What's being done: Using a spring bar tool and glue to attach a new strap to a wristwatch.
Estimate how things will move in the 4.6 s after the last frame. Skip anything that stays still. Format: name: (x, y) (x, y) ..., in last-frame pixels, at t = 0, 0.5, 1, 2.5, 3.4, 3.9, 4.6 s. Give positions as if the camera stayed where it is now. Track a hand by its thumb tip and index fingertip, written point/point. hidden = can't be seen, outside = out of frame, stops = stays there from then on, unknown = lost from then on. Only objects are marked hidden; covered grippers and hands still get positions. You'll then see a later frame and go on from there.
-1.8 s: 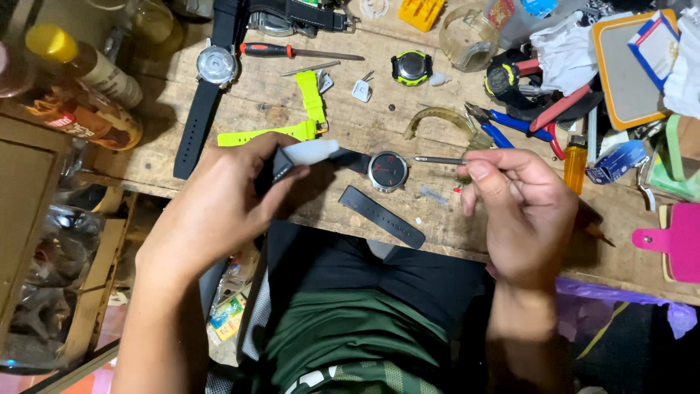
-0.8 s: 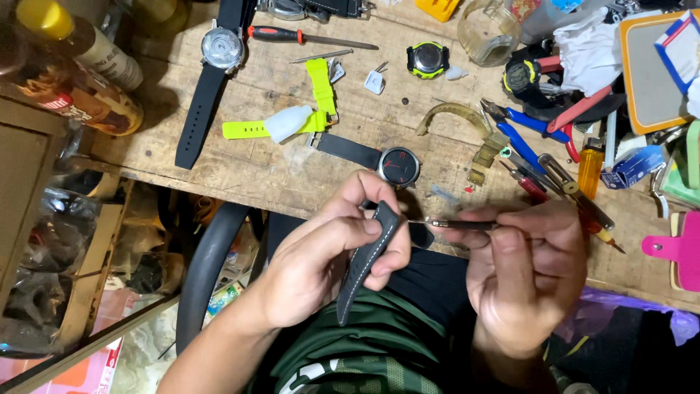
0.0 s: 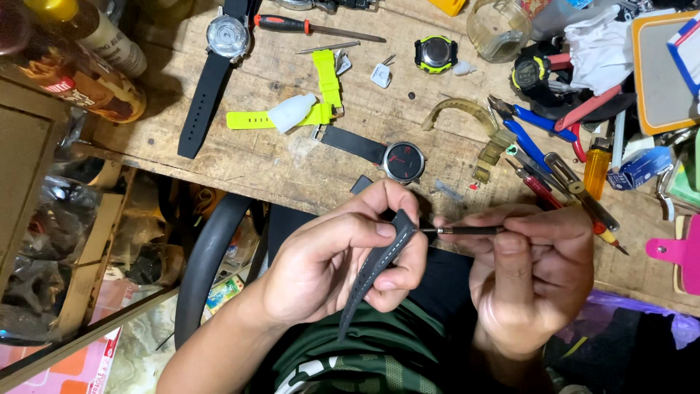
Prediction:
thin spring bar tool: (468, 230) (469, 234) (471, 231) (502, 215) (506, 208) stops
black leather strap with white stitching: (375, 267) (377, 267) (379, 268) (368, 205) (403, 227) (413, 235) (420, 231)
tiny red plastic piece: (474, 186) (474, 186) (474, 186) (474, 186) hidden hidden (438, 229)
left hand: (388, 236)/(407, 224) (393, 236)/(409, 226) (395, 235)/(412, 226) (355, 189)/(350, 167) (390, 219)/(383, 200) (397, 223)/(393, 208) (420, 248)/(406, 228)
right hand: (505, 234)/(521, 226) (508, 235)/(525, 230) (509, 232)/(525, 230) (508, 227)/(512, 221) (488, 184)/(492, 184) (511, 157)/(517, 149) (444, 237)/(446, 227)

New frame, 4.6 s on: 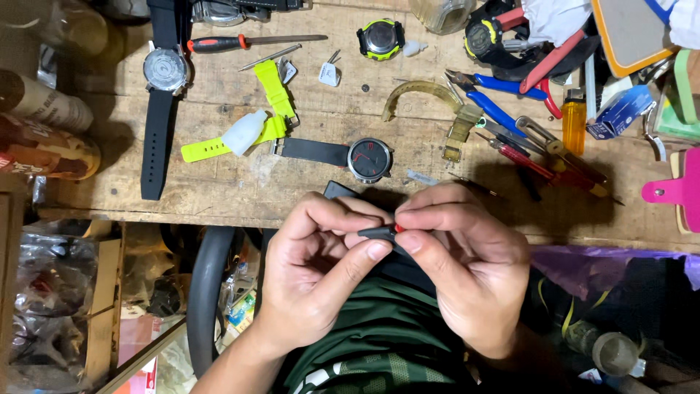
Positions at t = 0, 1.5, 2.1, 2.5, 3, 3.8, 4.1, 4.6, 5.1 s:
black leather strap with white stitching: (380, 234) (393, 249) (398, 270) (408, 269) (403, 289) (406, 290) (407, 292) (416, 294) (420, 301)
tiny red plastic piece: (398, 228) hidden hidden (415, 230) (411, 233) (421, 251) (424, 255) (430, 254) (435, 252)
left hand: (381, 252)/(362, 235) (392, 260)/(375, 247) (392, 262)/(376, 251) (395, 258)/(384, 240) (391, 254)/(396, 229) (404, 266)/(403, 246) (408, 270)/(406, 249) (408, 274)/(400, 259) (413, 280)/(401, 268)
right hand: (406, 235)/(406, 224) (418, 260)/(410, 234) (413, 248)/(407, 234) (424, 250)/(425, 224) (429, 244)/(427, 224) (430, 249)/(430, 239) (434, 251)/(431, 241) (437, 263)/(429, 245) (442, 269)/(432, 248)

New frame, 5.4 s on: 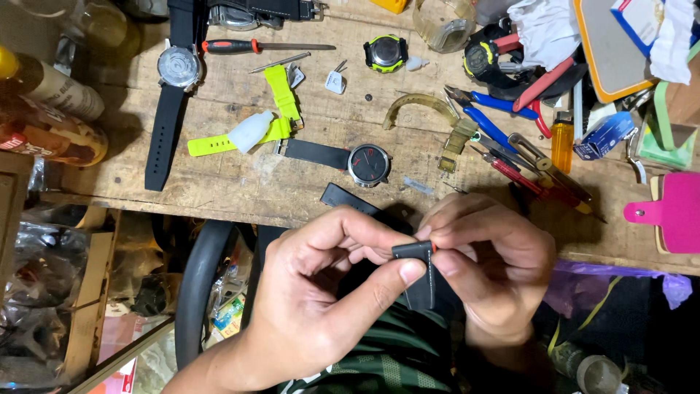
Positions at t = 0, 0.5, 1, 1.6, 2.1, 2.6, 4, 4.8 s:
tiny red plastic piece: (434, 247) (429, 251) (438, 259) hidden hidden (441, 261) hidden (428, 245)
left hand: (416, 272)/(405, 255) (417, 274)/(404, 257) (418, 283)/(410, 270) (414, 290)/(411, 275) (410, 291)/(409, 283) (420, 277)/(412, 262) (418, 268)/(412, 258) (411, 262)/(396, 252)
right hand: (442, 257)/(441, 241) (439, 259)/(439, 244) (437, 266)/(440, 253) (435, 275)/(442, 263) (430, 278)/(441, 264) (441, 271)/(439, 253) (444, 250)/(442, 249) (440, 246)/(427, 237)

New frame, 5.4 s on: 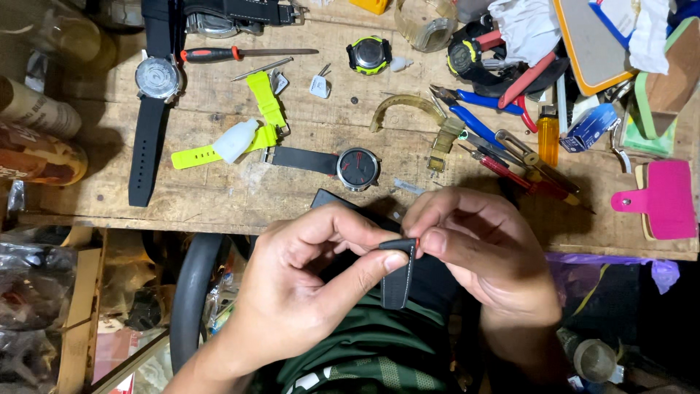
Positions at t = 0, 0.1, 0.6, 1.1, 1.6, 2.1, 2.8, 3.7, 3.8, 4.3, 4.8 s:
black leather strap with white stitching: (397, 276) (399, 274) (406, 263) (403, 237) (398, 230) (417, 234) (431, 210) (407, 174) stops
tiny red plastic piece: (417, 243) (418, 241) (415, 231) (412, 219) (400, 216) (393, 209) hidden hidden hidden hidden hidden
left hand: (397, 264)/(385, 255) (399, 262)/(386, 250) (405, 260)/(389, 251) (398, 253)/(382, 241) (391, 250)/(368, 243) (380, 241)/(372, 230) (336, 203)/(320, 161) (359, 182)/(362, 138) (360, 181)/(362, 140) (362, 182)/(365, 141) (365, 185)/(365, 139)
right hand: (429, 240)/(420, 235) (430, 239)/(423, 237) (432, 235)/(435, 235) (426, 248)/(428, 215) (407, 240)/(414, 217) (391, 238)/(405, 208) (416, 213)/(417, 189) (393, 177)/(390, 157) stops

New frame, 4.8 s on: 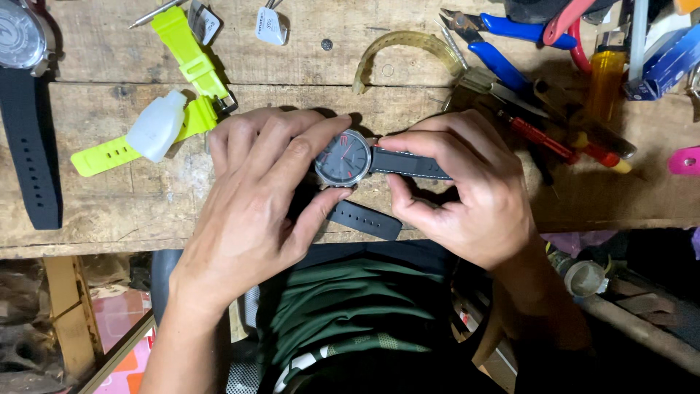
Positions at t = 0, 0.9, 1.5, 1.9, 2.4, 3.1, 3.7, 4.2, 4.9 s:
black leather strap with white stitching: (411, 165) (411, 166) (419, 168) (432, 173) (443, 203) (472, 247) (467, 260) (468, 275) (480, 305)
tiny red plastic piece: hidden hidden (384, 146) (391, 148) (403, 153) (418, 183) (438, 191) hidden hidden
left hand: (348, 191)/(345, 120) (348, 192)/(345, 121) (345, 186)/(334, 112) (357, 201)/(337, 104) (394, 182)/(391, 155) (407, 208)/(408, 191) (429, 221)/(427, 205) (429, 238)/(427, 211) (408, 252)/(429, 224)
right hand: (390, 164)/(388, 143) (388, 164)/(390, 143) (396, 167)/(396, 130) (404, 168)/(401, 141) (403, 180)/(414, 140) (410, 204)/(431, 176) (442, 202)/(447, 175) (450, 204)/(451, 191) (435, 221)/(466, 176)

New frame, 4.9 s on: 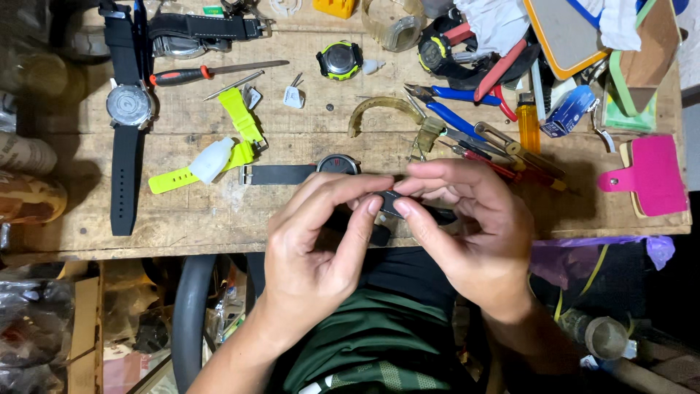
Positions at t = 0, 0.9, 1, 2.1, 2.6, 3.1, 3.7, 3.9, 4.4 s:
small white glue bottle: (211, 160) (211, 160) (211, 160) (211, 160) (211, 160) (206, 149) (303, 215) (311, 218) (316, 225)
thin spring bar tool: hidden hidden hidden (433, 166) (417, 176) (415, 177) (374, 217) (372, 218) (367, 218)
black leather strap with white stitching: (409, 208) (385, 224) (382, 223) (330, 208) (328, 219) stops
left hand: (375, 201)/(387, 184) (360, 223)/(370, 214) (357, 224)/(362, 224) (299, 197)/(301, 185) (231, 177)/(219, 163) (203, 163)/(200, 141) (282, 230)/(306, 195) (291, 237)/(314, 195) (295, 247)/(320, 203)
right hand: (401, 203)/(416, 169) (393, 214)/(413, 204) (388, 215)/(412, 209) (435, 174)/(443, 170) (418, 181)/(427, 175) (417, 184)/(426, 174) (395, 219)/(393, 208) (391, 217)/(388, 209) (383, 216)/(380, 208)

